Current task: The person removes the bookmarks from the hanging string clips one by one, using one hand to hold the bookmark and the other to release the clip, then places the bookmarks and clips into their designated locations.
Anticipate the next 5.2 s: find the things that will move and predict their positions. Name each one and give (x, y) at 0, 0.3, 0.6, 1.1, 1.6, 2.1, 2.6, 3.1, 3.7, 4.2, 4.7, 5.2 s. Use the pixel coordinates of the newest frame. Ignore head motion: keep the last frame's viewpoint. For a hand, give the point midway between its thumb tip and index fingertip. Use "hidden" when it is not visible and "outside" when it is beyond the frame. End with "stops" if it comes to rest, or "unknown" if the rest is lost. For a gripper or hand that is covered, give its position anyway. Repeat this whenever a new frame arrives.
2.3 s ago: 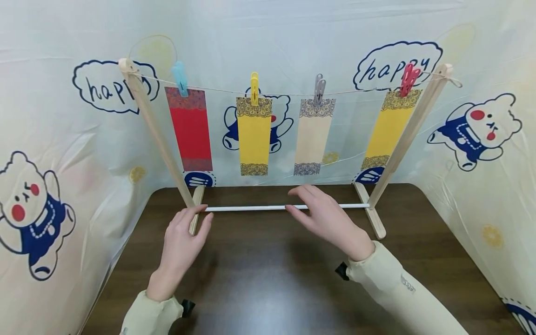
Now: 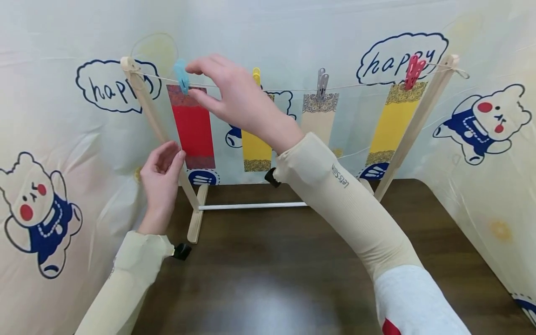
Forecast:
red bookmark: (193, 128) (193, 128) (193, 128) (194, 130) (195, 131) (195, 131) (194, 132) (193, 137) (195, 151) (196, 163) (199, 172) (205, 181)
light blue clothespin: (183, 77) (183, 77) (182, 77) (182, 77) (180, 79) (178, 78) (177, 72) (176, 68) (184, 72) (204, 88) (220, 104) (241, 122)
left hand: (170, 147) (170, 140) (174, 137) (175, 138) (176, 138) (176, 140) (174, 143) (174, 147) (176, 160) (178, 172) (178, 180) (184, 189)
right hand: (179, 83) (169, 64) (163, 65) (166, 64) (163, 65) (160, 64) (159, 59) (160, 56) (169, 62) (189, 79) (208, 97) (231, 117)

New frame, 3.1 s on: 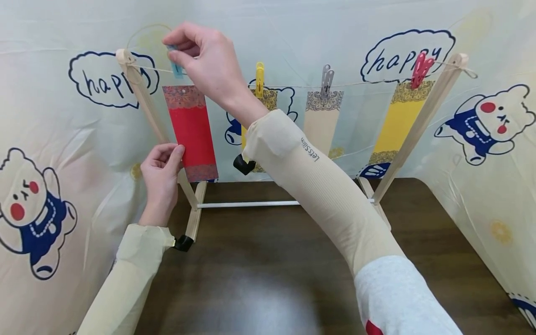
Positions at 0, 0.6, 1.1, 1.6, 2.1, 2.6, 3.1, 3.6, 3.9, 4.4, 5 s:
red bookmark: (192, 134) (194, 149) (195, 161) (198, 171) (204, 180) (209, 188) (209, 195) (211, 201) (215, 206) (215, 213) (217, 213)
light blue clothespin: (175, 61) (184, 66) (205, 83) (222, 100) (243, 119) (271, 140) (295, 158) (308, 172) (317, 181) (329, 190) (340, 191)
left hand: (172, 145) (174, 158) (176, 170) (176, 179) (182, 188) (185, 195) (187, 202) (188, 207) (193, 212) (194, 219) (196, 218)
right hand: (159, 49) (168, 54) (189, 73) (209, 92) (233, 114) (262, 136) (288, 154) (301, 169) (310, 177) (322, 190) (335, 192)

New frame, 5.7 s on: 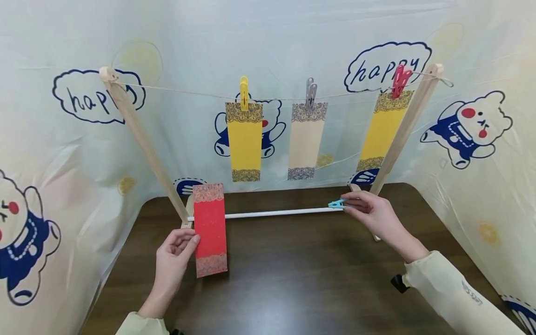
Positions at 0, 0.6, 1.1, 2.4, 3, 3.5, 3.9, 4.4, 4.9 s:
red bookmark: (210, 229) (214, 240) (214, 248) (205, 262) stops
light blue clothespin: (338, 204) (342, 221) (343, 223) (341, 237) (342, 239) (345, 242) stops
left hand: (188, 235) (192, 242) (193, 248) (188, 262) (188, 266) (187, 266) (187, 266) (186, 266) (187, 270)
right hand: (336, 206) (339, 222) (338, 224) (335, 238) (336, 240) (339, 243) (341, 248) (337, 244) (340, 239)

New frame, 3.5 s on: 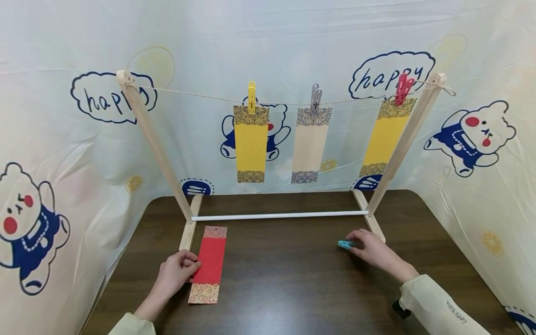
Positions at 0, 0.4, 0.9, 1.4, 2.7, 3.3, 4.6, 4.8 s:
left hand: (191, 265) (190, 264) (189, 265) (190, 269) (210, 235) (218, 211) (225, 184) (226, 181)
right hand: (341, 246) (343, 252) (339, 248) (342, 243) (323, 214) (312, 200) (281, 156) (275, 150)

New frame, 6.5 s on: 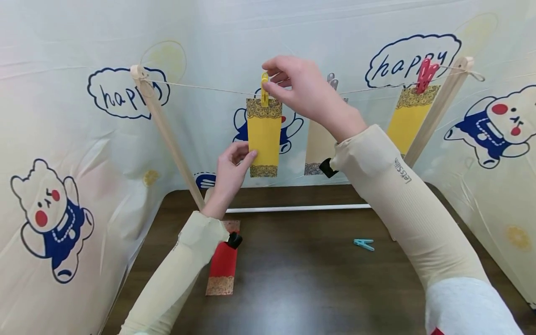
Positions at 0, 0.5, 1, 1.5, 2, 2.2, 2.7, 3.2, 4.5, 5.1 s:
yellow bookmark: (265, 139) (266, 140) (264, 140) (268, 141) (268, 142) (267, 144) (262, 146) (259, 153) (266, 172) (265, 184)
yellow clothespin: (265, 90) (264, 89) (264, 89) (268, 88) (264, 82) (263, 81) (262, 77) (268, 76) (310, 135) (319, 154)
left hand: (246, 147) (245, 148) (247, 151) (249, 152) (249, 153) (249, 155) (244, 158) (242, 164) (247, 185) (246, 195)
right hand: (254, 77) (252, 77) (252, 76) (257, 77) (255, 71) (254, 69) (253, 65) (262, 68) (304, 133) (317, 156)

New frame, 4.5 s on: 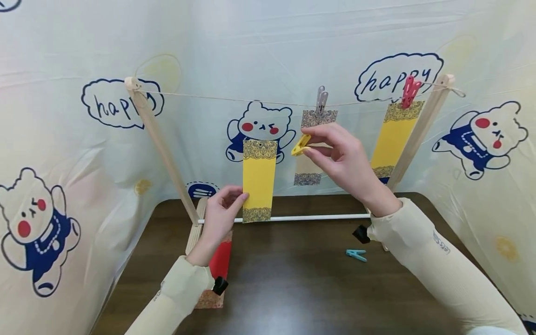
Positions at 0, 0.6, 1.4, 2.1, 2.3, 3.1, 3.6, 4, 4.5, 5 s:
yellow bookmark: (259, 181) (258, 193) (255, 202) (253, 206) (251, 209) (249, 217) (251, 225) (252, 231) (245, 233) (243, 242)
yellow clothespin: (301, 145) (310, 164) (317, 185) (329, 195) (331, 196) (342, 209) (346, 218) (349, 216) (355, 214) (352, 224)
left hand: (239, 194) (239, 204) (234, 213) (232, 217) (231, 219) (230, 227) (231, 235) (232, 239) (227, 240) (225, 248)
right hand: (296, 143) (308, 166) (317, 188) (327, 198) (330, 200) (339, 210) (341, 220) (345, 219) (349, 218) (347, 229)

